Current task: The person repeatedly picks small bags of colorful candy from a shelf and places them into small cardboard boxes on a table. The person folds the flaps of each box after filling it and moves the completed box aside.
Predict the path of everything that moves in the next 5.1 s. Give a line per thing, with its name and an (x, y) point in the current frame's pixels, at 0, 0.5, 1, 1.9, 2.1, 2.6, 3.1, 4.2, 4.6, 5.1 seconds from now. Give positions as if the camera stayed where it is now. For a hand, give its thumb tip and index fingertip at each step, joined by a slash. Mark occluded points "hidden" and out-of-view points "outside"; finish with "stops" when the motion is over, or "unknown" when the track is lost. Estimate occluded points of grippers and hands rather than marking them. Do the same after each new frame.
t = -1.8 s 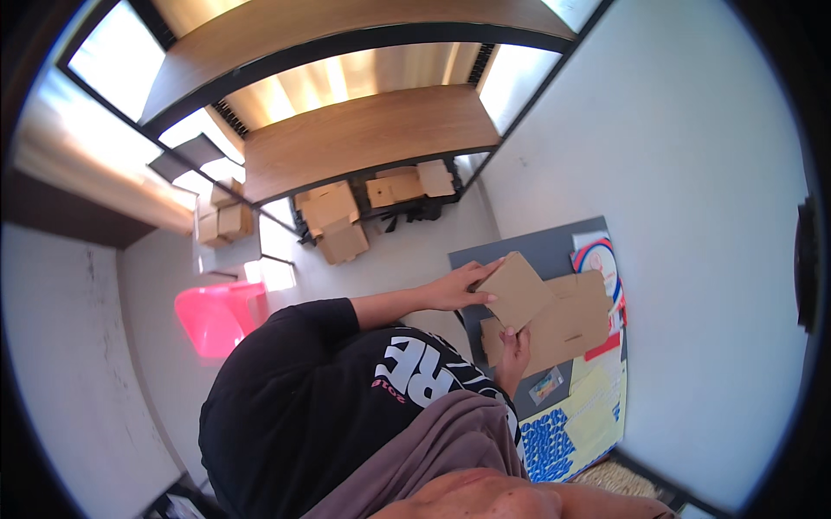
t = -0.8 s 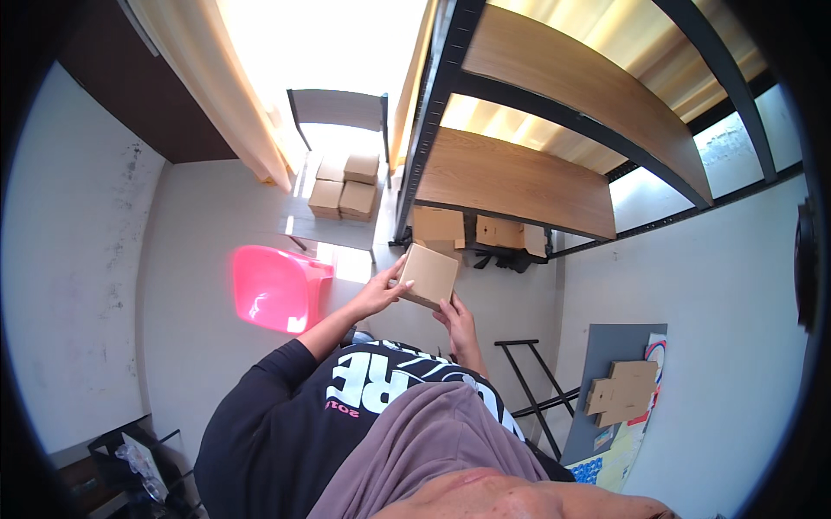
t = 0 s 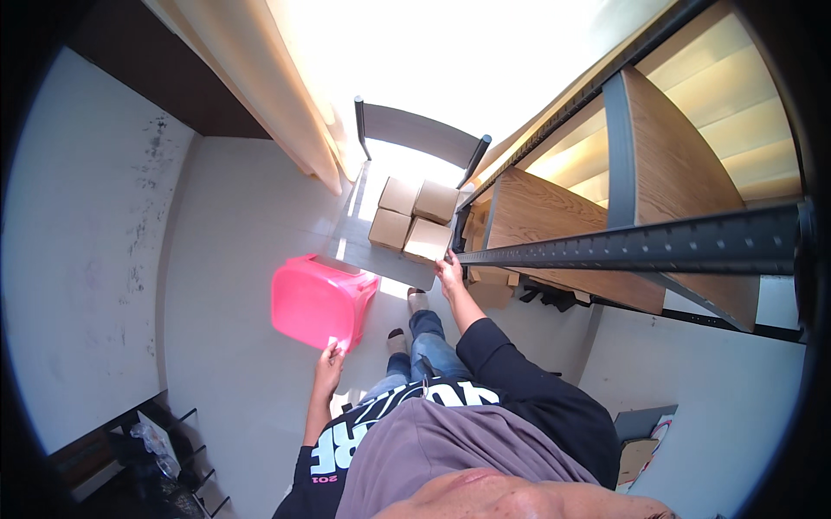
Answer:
left hand: (342, 351)/(336, 342) (348, 346)/(341, 338) (358, 331)/(354, 319) (521, 418)/(524, 405) (553, 454)/(559, 444) (612, 438)/(618, 432) (622, 428)/(626, 437) (617, 448)/(621, 448) (617, 441)/(620, 441) (617, 448)/(620, 444)
right hand: (435, 259)/(448, 247) (433, 254)/(443, 247) (456, 303)/(454, 299) (507, 441)/(509, 436) (554, 469)/(558, 465) (584, 466)/(597, 463) (599, 474)/(599, 471) (611, 474)/(608, 472) (587, 481)/(594, 477) (599, 478)/(603, 475)

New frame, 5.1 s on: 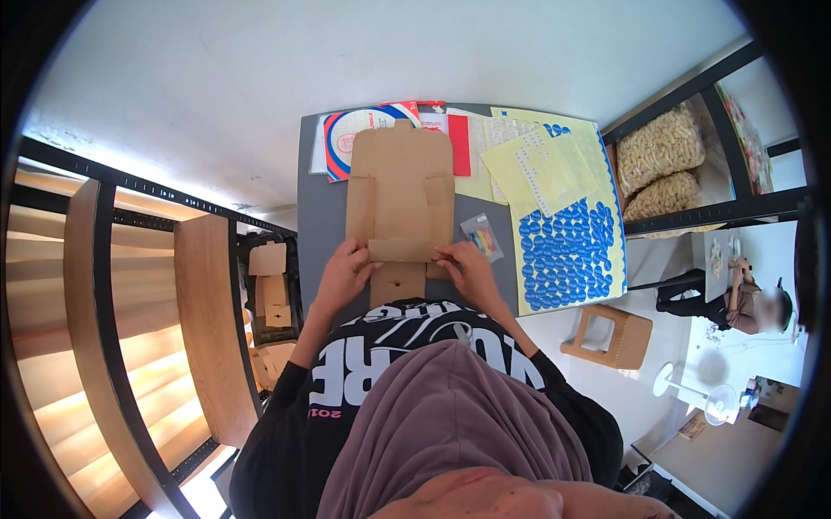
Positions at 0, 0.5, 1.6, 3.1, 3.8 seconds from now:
small clear candy bag: (482, 239) (482, 239) (482, 239) (483, 235) (399, 213)
left hand: (378, 265)/(370, 260) (377, 263)/(368, 258) (374, 255)/(368, 229) (382, 246)/(383, 223) (405, 218)/(397, 203)
right hand: (445, 262)/(440, 251) (441, 259)/(436, 235) (426, 256)/(429, 223) (481, 240)/(490, 231) (455, 241)/(453, 232)

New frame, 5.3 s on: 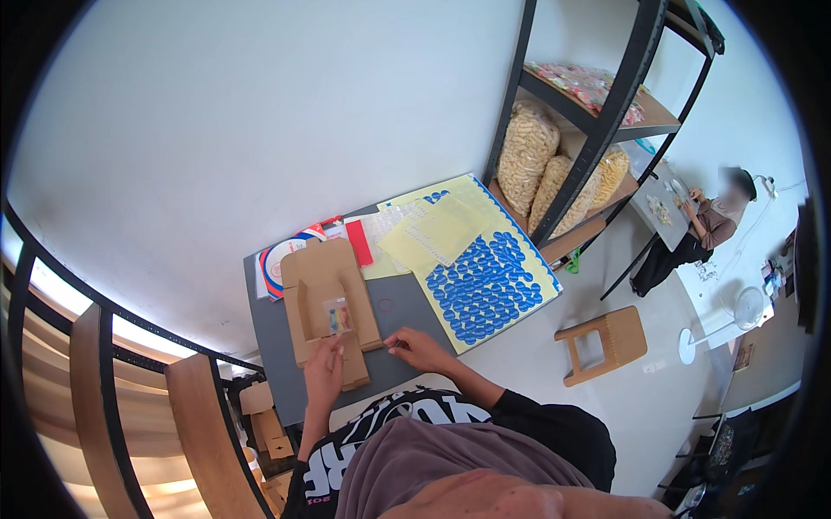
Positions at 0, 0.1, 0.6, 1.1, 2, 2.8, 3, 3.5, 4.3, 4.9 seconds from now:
small clear candy bag: hidden hidden hidden hidden hidden (633, 89) (631, 91) (659, 111) (665, 161) (661, 168)
left hand: (340, 351)/(339, 338) (349, 361)/(348, 347) (402, 434)/(400, 425) (486, 377)/(488, 369) (595, 241)/(597, 236) (612, 204)/(612, 198) (630, 190)/(630, 184) (654, 170)/(654, 168) (660, 158)/(659, 158) (660, 159)/(658, 162)
right hand: (391, 351)/(388, 343) (393, 353)/(390, 346) (433, 420)/(424, 414) (523, 381)/(515, 374) (634, 210)/(631, 200) (641, 94)/(637, 87) (630, 94)/(625, 84) (665, 131)/(661, 119) (669, 149)/(665, 148) (647, 94)/(642, 90)

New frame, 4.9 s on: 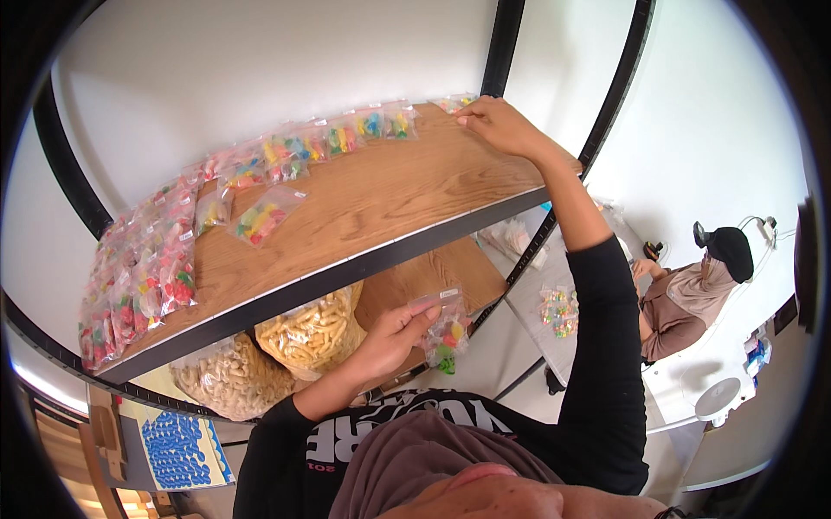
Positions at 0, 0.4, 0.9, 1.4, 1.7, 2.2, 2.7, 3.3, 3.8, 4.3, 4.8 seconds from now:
small clear candy bag: (449, 105) (440, 121) (447, 268) (445, 333) (424, 344) (390, 332) (379, 325) (399, 315) hidden hidden hidden
small clear candy bag: hidden hidden hidden hidden hidden hidden (408, 111) (472, 191) (410, 333) (404, 341) (403, 341)
left hand: (434, 310)/(453, 303) (421, 304)/(439, 299) (420, 289)/(448, 284) (445, 334)/(457, 330) (427, 344)/(437, 340) (393, 331)/(412, 325) (381, 328)/(395, 317) (400, 315)/(413, 303) (410, 332)/(420, 322) (414, 349)/(413, 336) (407, 343)/(413, 331)
right hand: (460, 121)/(461, 115) (451, 155)/(447, 134) (480, 319)/(463, 308) (466, 312)/(465, 309) (443, 318)/(442, 314) (450, 145)/(443, 134) (404, 110)/(422, 113) (484, 173)/(495, 167) (422, 324)/(425, 316) (414, 324)/(415, 325) (477, 278)/(468, 262)

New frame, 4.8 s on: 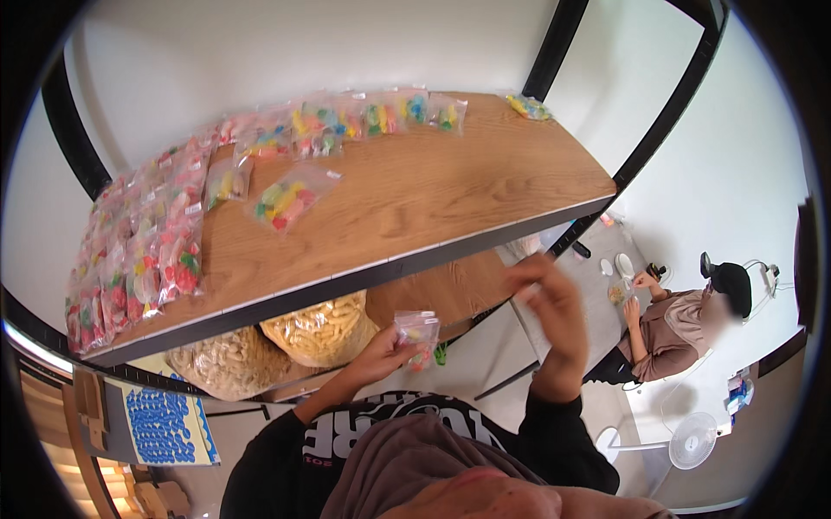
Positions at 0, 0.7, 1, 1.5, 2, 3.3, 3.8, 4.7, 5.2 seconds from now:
small clear candy bag: (417, 339) (452, 372) (468, 387) (496, 413) (451, 338) hidden hidden hidden hidden
small clear candy bag: (447, 114) (447, 114) (447, 114) (447, 114) (453, 116) (433, 334) (419, 333) (428, 330) (426, 328)
left hand: (421, 342)/(428, 330) (485, 408)/(487, 398) (489, 410)/(489, 402) (475, 401)/(484, 398) (455, 347)/(466, 330) (441, 355)/(438, 324) (425, 352)/(424, 319) stops
right hand: (515, 294)/(506, 275) (379, 381)/(356, 390) (419, 366)/(398, 387) (490, 381)/(468, 381) (458, 150)/(453, 117) (458, 316)/(456, 310) (444, 308)/(438, 313) (452, 314)/(446, 316) (563, 172)/(554, 161)

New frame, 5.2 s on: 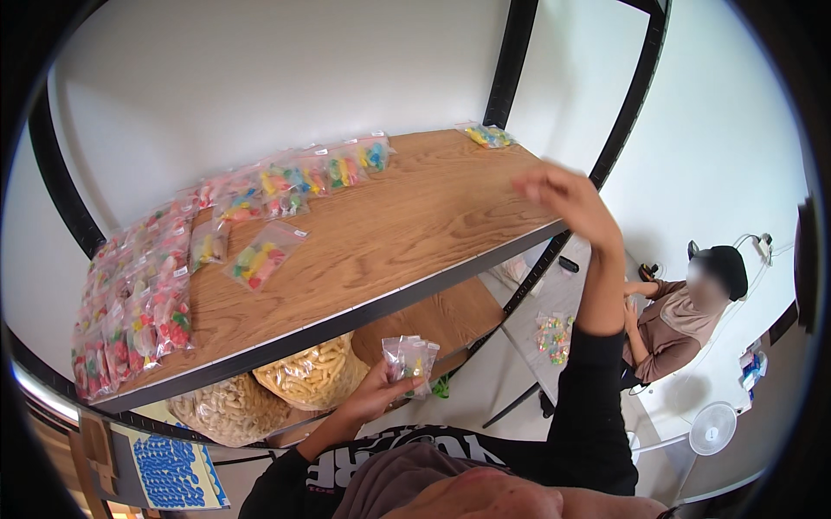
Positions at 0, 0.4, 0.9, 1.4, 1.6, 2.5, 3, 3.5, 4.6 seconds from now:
small clear candy bag: (414, 362) (401, 362) (416, 365) (405, 366) (385, 380) (283, 516) outside outside (120, 506)
small clear candy bag: (487, 135) (479, 135) (428, 203) (421, 216) (424, 280) (279, 481) (230, 516) outside (122, 491)
left hand: (418, 380)/(417, 354) (410, 378)/(407, 353) (422, 381)/(423, 354) (414, 385)/(411, 351) (399, 398)/(393, 348) (311, 518)/(301, 489) outside outside (138, 515)/(127, 498)
right hand: (526, 193)/(516, 183) (481, 146)/(482, 129) (451, 230)/(442, 187) (451, 237)/(451, 211) (454, 302)/(462, 279) (288, 482)/(285, 470) (227, 508)/(225, 502) (190, 518)/(194, 516) (112, 478)/(117, 482)

